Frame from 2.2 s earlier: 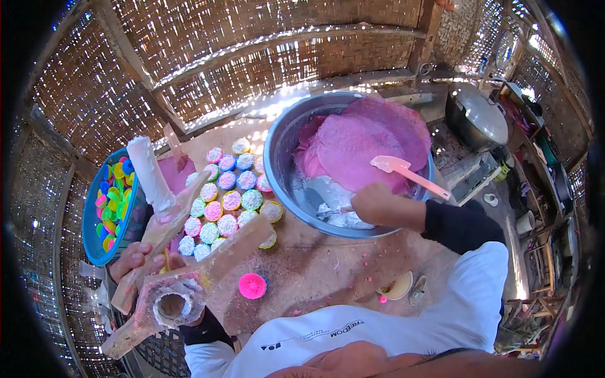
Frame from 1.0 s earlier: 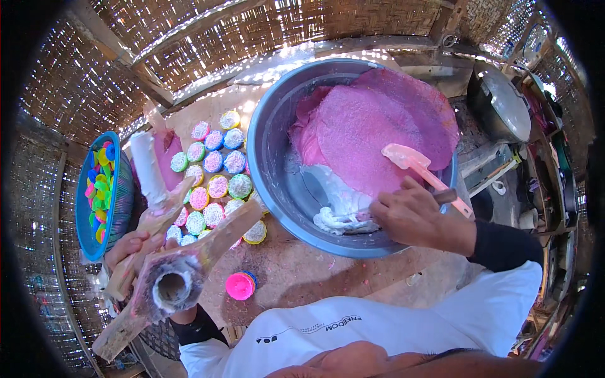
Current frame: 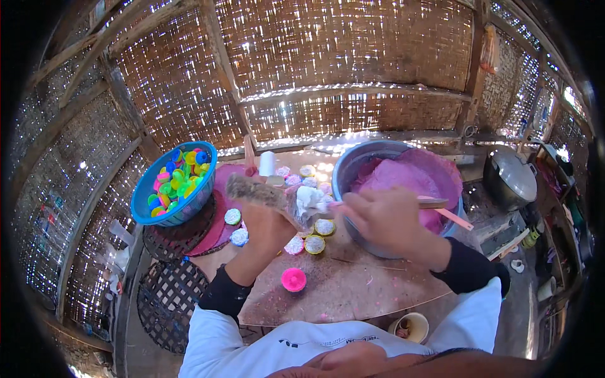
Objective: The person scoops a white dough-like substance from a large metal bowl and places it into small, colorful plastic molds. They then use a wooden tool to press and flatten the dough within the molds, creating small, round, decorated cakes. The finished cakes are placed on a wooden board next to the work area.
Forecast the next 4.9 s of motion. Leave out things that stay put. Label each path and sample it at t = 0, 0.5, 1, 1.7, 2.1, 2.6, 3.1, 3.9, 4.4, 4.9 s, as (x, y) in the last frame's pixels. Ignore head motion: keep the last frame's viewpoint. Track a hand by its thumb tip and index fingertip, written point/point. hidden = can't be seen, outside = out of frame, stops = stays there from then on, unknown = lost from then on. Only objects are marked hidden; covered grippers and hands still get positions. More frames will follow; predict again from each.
wooden press barrel with brass tube: (298, 204) (254, 187) (275, 191) (224, 226) (262, 245) (305, 277) (298, 248) (282, 263) (282, 265) (270, 266)
wooden press plunger with white piston: (268, 175) (260, 173) (253, 172) (294, 263) (368, 242) (336, 261) (322, 238) (295, 253) (298, 256) (286, 256)
long wooden dough spatula: (364, 204) (345, 219) (320, 222) (424, 230) stops
left hand: (312, 207)/(301, 183) (273, 195)/(265, 187) (296, 188)/(282, 176) (237, 218)/(254, 200) (281, 246)/(273, 233) (313, 294)/(305, 276) (305, 265)/(296, 233) (226, 223)/(231, 231) (233, 226)/(238, 239) (223, 224)/(226, 238)
right hand: (348, 213)/(352, 201) (364, 231)/(367, 218) (330, 242)/(332, 234) (325, 247)/(298, 254) (375, 230)/(348, 229) (324, 295)/(332, 234) (336, 265)/(327, 267) (333, 257)/(350, 274) (326, 259)/(355, 275) (316, 264)/(351, 272)

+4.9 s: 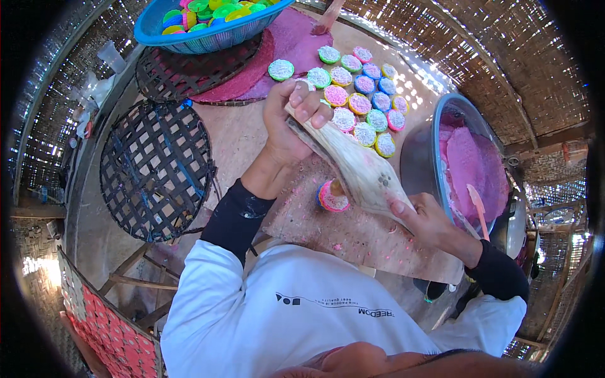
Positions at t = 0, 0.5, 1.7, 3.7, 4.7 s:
wooden press barrel with brass tube: (336, 178) (346, 178) hidden (162, 178) (371, 196)
wooden press plunger with white piston: (367, 178) (376, 180) (359, 170) (142, 166) (467, 218)
pink plastic mold: (334, 196) (334, 196) (334, 196) (254, 113) (259, 113)
left hand: (293, 81)/(290, 106) (300, 74)/(310, 100) (332, 193)/(330, 149) (167, 166)/(158, 160) (360, 209)/(387, 188)
right hand: (392, 205)/(405, 226) (399, 209)/(406, 224) (385, 212)/(372, 205) (261, 129)/(244, 90) (452, 207)/(480, 191)

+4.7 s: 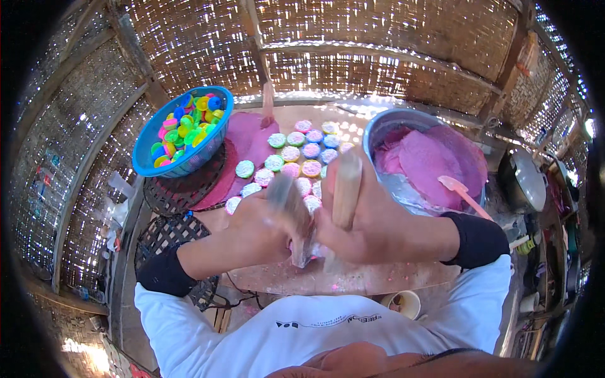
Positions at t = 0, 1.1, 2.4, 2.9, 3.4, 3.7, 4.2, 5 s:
wooden press barrel with brass tube: (299, 232) (283, 198) (332, 171) (335, 172) (318, 164) (316, 167) (309, 163) (296, 162)
wooden press plunger with white piston: (342, 213) (316, 137) (315, 134) (327, 137) (308, 134) (301, 135) (293, 133) (277, 133)
long wooden dough spatula: hidden (453, 202) (458, 180) (452, 191) (448, 178) (437, 180) (432, 173) (393, 163)
left hand: (298, 243)/(306, 221) (299, 157)/(272, 152) (343, 165)/(331, 151) (354, 184)/(351, 153) (340, 169)/(328, 143) (340, 173)/(326, 146) (335, 172)/(314, 143) (312, 166)/(295, 145)
right hand: (326, 211)/(334, 189) (435, 211)/(434, 208) (459, 201)/(459, 195) (427, 200)/(427, 189) (371, 186)/(366, 167) (357, 183)/(354, 168) (346, 173)/(348, 164) (373, 245)/(382, 242)

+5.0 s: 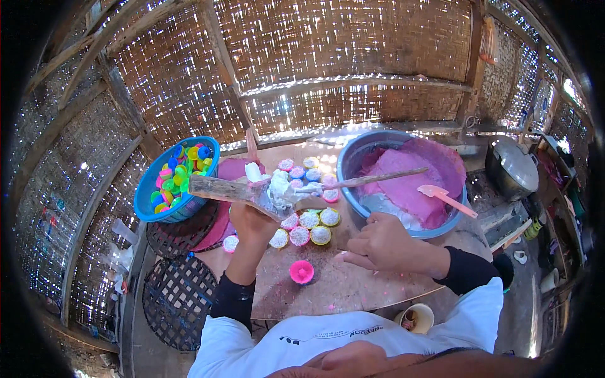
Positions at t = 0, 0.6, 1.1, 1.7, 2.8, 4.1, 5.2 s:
wooden press barrel with brass tube: (272, 197) (273, 203) (272, 204) (282, 211) (263, 195) (216, 221) (309, 287)
wooden press plunger with white piston: (253, 174) (255, 178) (254, 178) (262, 180) (242, 174) (288, 257) (326, 271)
long wooden dough spatula: (352, 182) (352, 192) (350, 193) (353, 208) (315, 217) (427, 218) (427, 218)
left hand: (287, 199)/(270, 182) (291, 206)/(271, 186) (284, 203)/(267, 186) (274, 201)/(273, 191) (277, 184)/(268, 173) (233, 243)/(234, 214) (320, 303)/(306, 290)
right hand: (350, 258)/(358, 254) (360, 265)/(366, 254) (364, 262)/(361, 253) (361, 212)/(355, 190) (327, 233)/(321, 213) (334, 240)/(325, 227) (322, 308)/(324, 255)

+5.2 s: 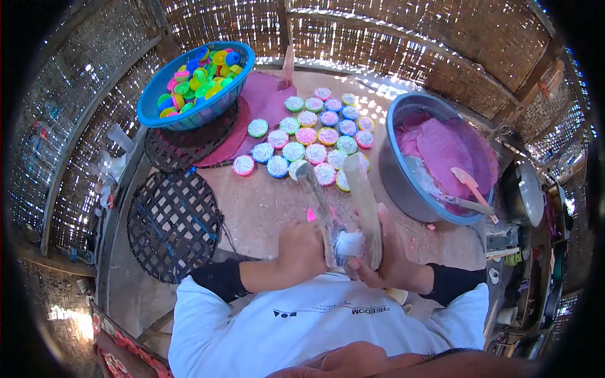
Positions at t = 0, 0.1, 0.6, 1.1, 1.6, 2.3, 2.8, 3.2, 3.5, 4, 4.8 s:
wooden press barrel with brass tube: (331, 236) (331, 237) (328, 195) (326, 201) (321, 206) (307, 201) (312, 198) (330, 200) (337, 185) (290, 192) (211, 204)
wooden press plunger with white piston: (369, 227) (358, 223) (362, 184) (351, 187) (342, 194) (329, 192) (335, 190) (354, 196) (362, 180) (330, 182) (187, 181)
left hand: (338, 257)/(327, 239) (341, 254)/(333, 234) (245, 131)/(290, 88) (251, 132)/(267, 135) (259, 141)/(269, 154) (252, 134)/(258, 152) (257, 126)/(267, 140) (316, 191)/(327, 193) (321, 221)/(317, 199) (319, 202)/(308, 164) (210, 192)/(198, 182)
right hand: (349, 267)/(374, 209) (346, 266)/(368, 206) (401, 216)/(376, 220) (383, 207)/(381, 226) (372, 215)/(379, 225) (358, 218)/(377, 228) (364, 217)/(379, 223) (374, 222)/(375, 226) (378, 209)/(383, 220) (359, 214)/(354, 211) (325, 225)/(314, 185)

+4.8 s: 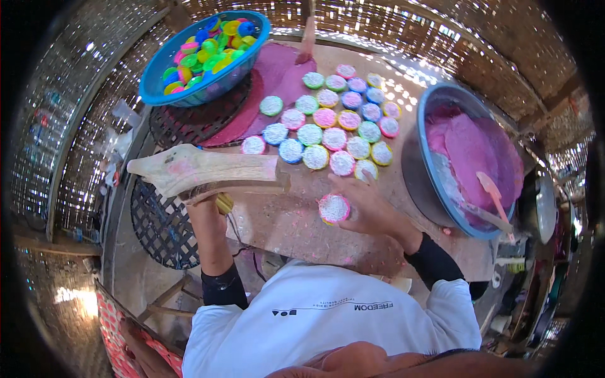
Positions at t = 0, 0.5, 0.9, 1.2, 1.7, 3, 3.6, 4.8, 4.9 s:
wooden press barrel with brass tube: (216, 194) (183, 215) (242, 189) (328, 156) (344, 198) (364, 141) (392, 143) (365, 102) (381, 96)
wooden press plunger with white piston: (189, 168) (163, 202) (224, 192) (379, 160) (524, 241) (377, 77) (383, 88) (355, 58) (355, 54)
long wooden dough spatula: (480, 214) (480, 214) (480, 214) (480, 214) hidden (463, 212) (501, 205) (437, 164) (434, 178)
pink plastic mold: (335, 208) (270, 166) (272, 167) (273, 169) stops
left hand: (215, 181)/(201, 168) (184, 203)/(167, 196) (265, 187)/(255, 167) (335, 180)/(347, 152) (353, 226)/(366, 196) (365, 93)/(354, 83) (397, 134)/(394, 119) (343, 74)/(381, 83) (358, 77)/(378, 78)
right hand: (339, 222)/(331, 178) (275, 177)/(261, 143) (306, 136)/(294, 126) (365, 74)/(359, 62) (563, 218)/(560, 217) (462, 219)/(462, 219) (513, 223)/(510, 217) (442, 199)/(443, 184) (435, 206)/(436, 192)

